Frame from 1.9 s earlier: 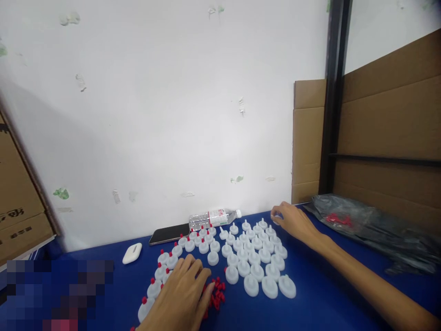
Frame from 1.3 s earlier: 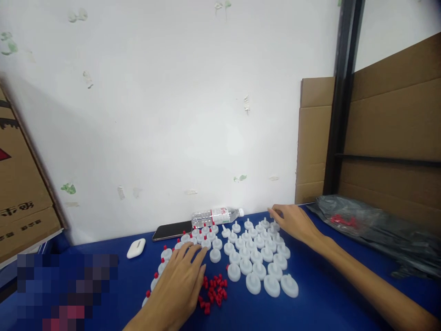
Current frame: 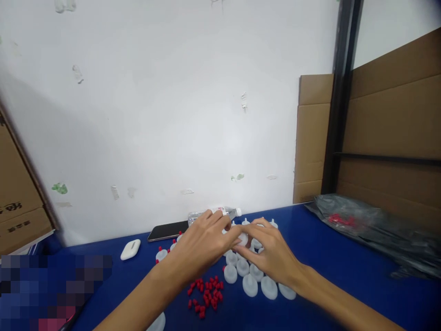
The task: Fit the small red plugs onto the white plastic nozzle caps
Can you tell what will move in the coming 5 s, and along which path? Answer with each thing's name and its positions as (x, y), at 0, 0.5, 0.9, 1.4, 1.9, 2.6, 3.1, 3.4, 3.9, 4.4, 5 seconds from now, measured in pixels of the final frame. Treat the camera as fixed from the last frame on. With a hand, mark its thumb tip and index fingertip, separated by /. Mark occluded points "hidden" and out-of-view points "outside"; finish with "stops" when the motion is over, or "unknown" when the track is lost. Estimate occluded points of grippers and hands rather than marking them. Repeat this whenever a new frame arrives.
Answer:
white plastic nozzle cap: (240, 239) (247, 231) (262, 213) (294, 227) hidden hidden hidden hidden hidden hidden hidden
white plastic nozzle cap: (196, 238) (196, 238) (196, 238) (196, 238) (200, 236) (222, 222) (281, 218) (284, 229) hidden hidden hidden
white plastic nozzle cap: (208, 236) (208, 236) (208, 236) (208, 236) (208, 236) (208, 236) (208, 236) (209, 236) (217, 225) (248, 249) (280, 205)
left hand: (231, 232)/(237, 233) (219, 244)/(227, 255) (203, 262)/(196, 275) (198, 232)/(199, 235) (201, 228)/(197, 233) (224, 212)/(215, 233) (211, 242)/(203, 253) (207, 237)/(207, 229) (214, 219)/(211, 227) (245, 238)/(237, 255) (218, 238)/(210, 246)
right hand: (233, 246)/(232, 233) (250, 234)/(237, 236) (259, 213)/(259, 212) (289, 223)/(291, 224) (270, 203)/(271, 208) (249, 223)/(242, 212) (279, 217)/(283, 218) (276, 223)/(283, 224) (252, 218)/(252, 210) (240, 256)/(242, 252) (276, 205)/(275, 202)

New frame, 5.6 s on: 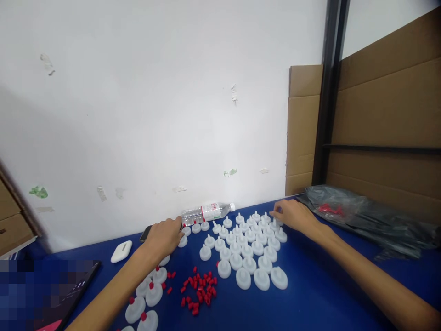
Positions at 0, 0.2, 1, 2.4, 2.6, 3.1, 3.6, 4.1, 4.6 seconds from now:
white plastic nozzle cap: (182, 241) (183, 240) (221, 229) (273, 212) hidden hidden hidden hidden hidden
white plastic nozzle cap: (196, 228) (196, 228) hidden (195, 235) (188, 252) (174, 283) (203, 250) (233, 233) (253, 204)
small red plug: hidden hidden hidden (193, 231) (184, 247) (172, 275) (199, 246) hidden hidden
left hand: (183, 234)/(181, 228) (184, 235)/(181, 230) (221, 217)/(207, 239) (193, 228)/(193, 230) (191, 220)/(192, 224) (185, 278)/(180, 266) (200, 247)/(199, 247) (223, 234)/(220, 233) (206, 236)/(188, 249)
right hand: (272, 212)/(275, 207) (270, 204)/(275, 209) (235, 231)/(229, 220) (265, 200)/(268, 204) (255, 201)/(254, 206) (242, 219)/(241, 225) (234, 234)/(228, 218) (232, 242)/(226, 223) (250, 208)/(247, 204)

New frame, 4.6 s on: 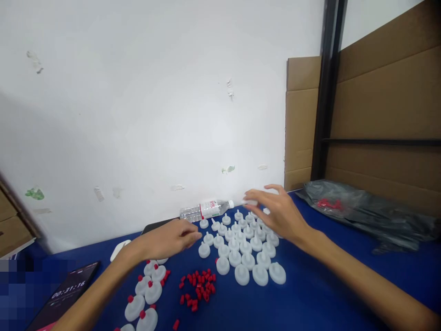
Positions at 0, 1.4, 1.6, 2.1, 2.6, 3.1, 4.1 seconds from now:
white plastic nozzle cap: (251, 201) (289, 231) stops
white plastic nozzle cap: hidden (199, 233) (204, 222) (230, 234) (270, 193) (285, 201) hidden
white plastic nozzle cap: (204, 223) hidden hidden hidden hidden hidden (190, 226)
small red plug: hidden (198, 225) (199, 216) hidden hidden hidden hidden
left hand: (204, 235)/(186, 247) (199, 228)/(199, 227) (201, 218)/(201, 219) (224, 224)/(221, 244) (196, 235)/(193, 243) (192, 234)/(186, 236) (188, 223)/(186, 218)
right hand: (248, 205)/(245, 201) (259, 193)/(266, 208) (241, 209)/(240, 200) (228, 244)/(220, 224) (265, 195)/(264, 192) (283, 200)/(286, 204) (251, 205)/(253, 206)

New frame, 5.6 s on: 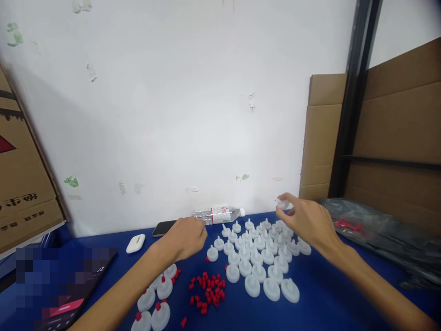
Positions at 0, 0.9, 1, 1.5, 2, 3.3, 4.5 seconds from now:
white plastic nozzle cap: (284, 205) (298, 217) (299, 221) hidden hidden hidden hidden
white plastic nozzle cap: (188, 235) (188, 235) (189, 233) (194, 223) (244, 248) (293, 215) hidden
white plastic nozzle cap: (176, 242) (176, 242) (176, 242) (176, 242) (176, 242) hidden (248, 249)
left hand: (206, 229)/(199, 242) (189, 233)/(187, 224) unknown
right hand: (281, 207)/(280, 200) (295, 215)/(296, 219) (295, 217)/(296, 220) (284, 205)/(287, 211) (236, 256)/(232, 238) (288, 213)/(290, 211) (242, 256)/(240, 246)

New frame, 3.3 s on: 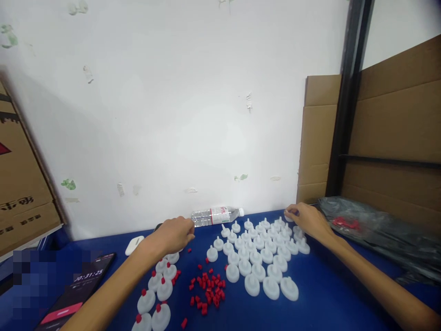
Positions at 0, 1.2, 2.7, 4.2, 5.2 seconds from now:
white plastic nozzle cap: hidden (247, 249) (288, 222) hidden hidden
white plastic nozzle cap: (172, 257) (172, 257) hidden (278, 207) hidden
left hand: (193, 239)/(191, 236) (243, 239)/(236, 256) unknown
right hand: (286, 213)/(288, 211) (242, 256)/(239, 246) (282, 200)/(287, 214) (272, 207)/(273, 206) unknown

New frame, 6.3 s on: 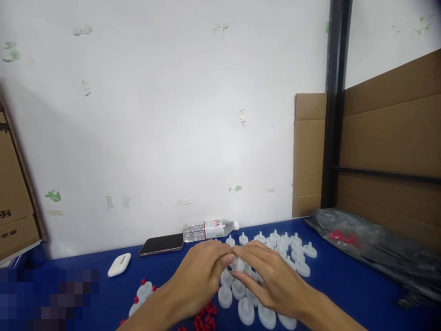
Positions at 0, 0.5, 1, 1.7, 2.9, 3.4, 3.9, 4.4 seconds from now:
white plastic nozzle cap: (237, 265) (272, 221) (289, 243) (289, 243) hidden hidden hidden hidden
white plastic nozzle cap: (145, 290) (145, 290) (145, 290) (145, 290) (214, 243) (240, 257) (295, 220) (306, 236)
left hand: (232, 251)/(224, 274) (193, 250)/(187, 263) (173, 271)/(184, 276) (178, 260)/(175, 260) (205, 245)/(200, 245) (229, 267)/(223, 288) (194, 275)/(189, 279) (173, 278)/(158, 286)
right hand: (238, 274)/(228, 254) (269, 223)/(269, 222) (292, 243)/(291, 247) (292, 242)/(290, 245) (239, 265)/(235, 235) (245, 256)/(235, 243) (288, 220)/(289, 220) (295, 229)/(304, 231)

